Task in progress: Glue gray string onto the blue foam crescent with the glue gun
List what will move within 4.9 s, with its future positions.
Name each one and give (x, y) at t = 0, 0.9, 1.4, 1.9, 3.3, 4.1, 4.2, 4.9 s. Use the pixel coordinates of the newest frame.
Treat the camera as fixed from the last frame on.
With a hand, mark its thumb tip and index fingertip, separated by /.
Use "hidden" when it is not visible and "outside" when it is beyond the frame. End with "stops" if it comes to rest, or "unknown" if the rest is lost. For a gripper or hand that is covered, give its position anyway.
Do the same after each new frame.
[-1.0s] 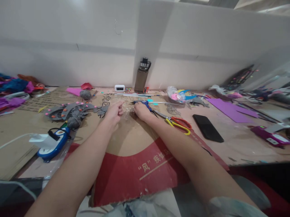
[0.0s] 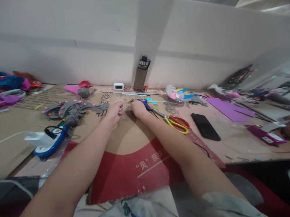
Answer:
translucent dried glue scraps: hidden (128, 107) (123, 108) (118, 108) (119, 110) stops
left hand: (126, 102)/(121, 104) (128, 101)/(127, 103) (124, 102)/(125, 101) (118, 101)/(118, 100) (121, 103)/(121, 102) stops

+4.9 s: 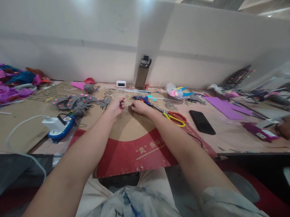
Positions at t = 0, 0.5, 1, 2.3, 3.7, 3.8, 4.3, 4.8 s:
right hand: (133, 106)/(132, 108) (132, 107)/(132, 108) (135, 105)/(132, 106) (138, 103)/(136, 102) (134, 107)/(133, 106) (134, 107)/(134, 107) (137, 106)/(136, 106) (132, 102)/(128, 103)

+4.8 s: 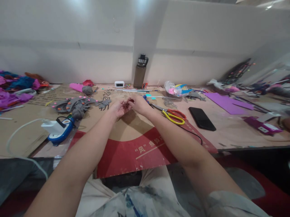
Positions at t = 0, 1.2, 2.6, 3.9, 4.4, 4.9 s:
translucent dried glue scraps: (126, 104) (109, 100) (116, 103) stops
left hand: (126, 100)/(127, 99) (107, 94)/(107, 95) (117, 97)/(115, 98) stops
right hand: (130, 102)/(127, 103) (128, 110)/(127, 113) (127, 108)/(127, 109) (123, 108)/(125, 104) (126, 106)/(128, 109) (129, 106)/(128, 107)

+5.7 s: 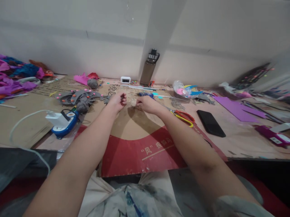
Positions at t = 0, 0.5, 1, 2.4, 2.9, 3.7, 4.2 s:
translucent dried glue scraps: (124, 99) (135, 99) (128, 100) (128, 102) stops
left hand: (126, 94)/(125, 94) (135, 90)/(138, 98) (130, 94)/(130, 94) (129, 98)/(130, 98) (130, 98)/(130, 98) (130, 99)/(130, 98) (132, 99)/(132, 99)
right hand: (140, 105)/(138, 107) (140, 95)/(137, 94) unknown

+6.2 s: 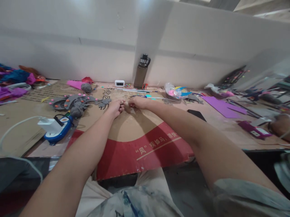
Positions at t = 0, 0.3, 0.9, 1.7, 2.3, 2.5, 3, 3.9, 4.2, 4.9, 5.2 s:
translucent dried glue scraps: (122, 105) (122, 106) (122, 105) (123, 104) (125, 104) (131, 102) (124, 103) stops
left hand: (124, 103)/(124, 100) (123, 102)/(124, 100) (123, 102)/(124, 100) (124, 102)/(124, 100) (127, 102)/(128, 101) (133, 100)/(134, 101) (125, 99)/(125, 99) (128, 100)/(129, 102) (129, 100)/(131, 102) (126, 99)/(128, 99) (125, 99)/(126, 100)

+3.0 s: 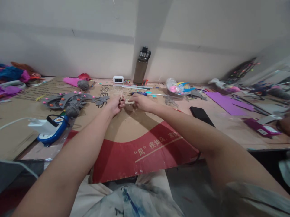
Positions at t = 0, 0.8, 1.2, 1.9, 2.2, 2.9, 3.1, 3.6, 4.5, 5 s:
left hand: (123, 96)/(123, 97) (127, 97)/(127, 100) (128, 98)/(129, 100) (125, 96)/(126, 97) stops
right hand: (135, 103)/(130, 104) (141, 107)/(140, 109) unknown

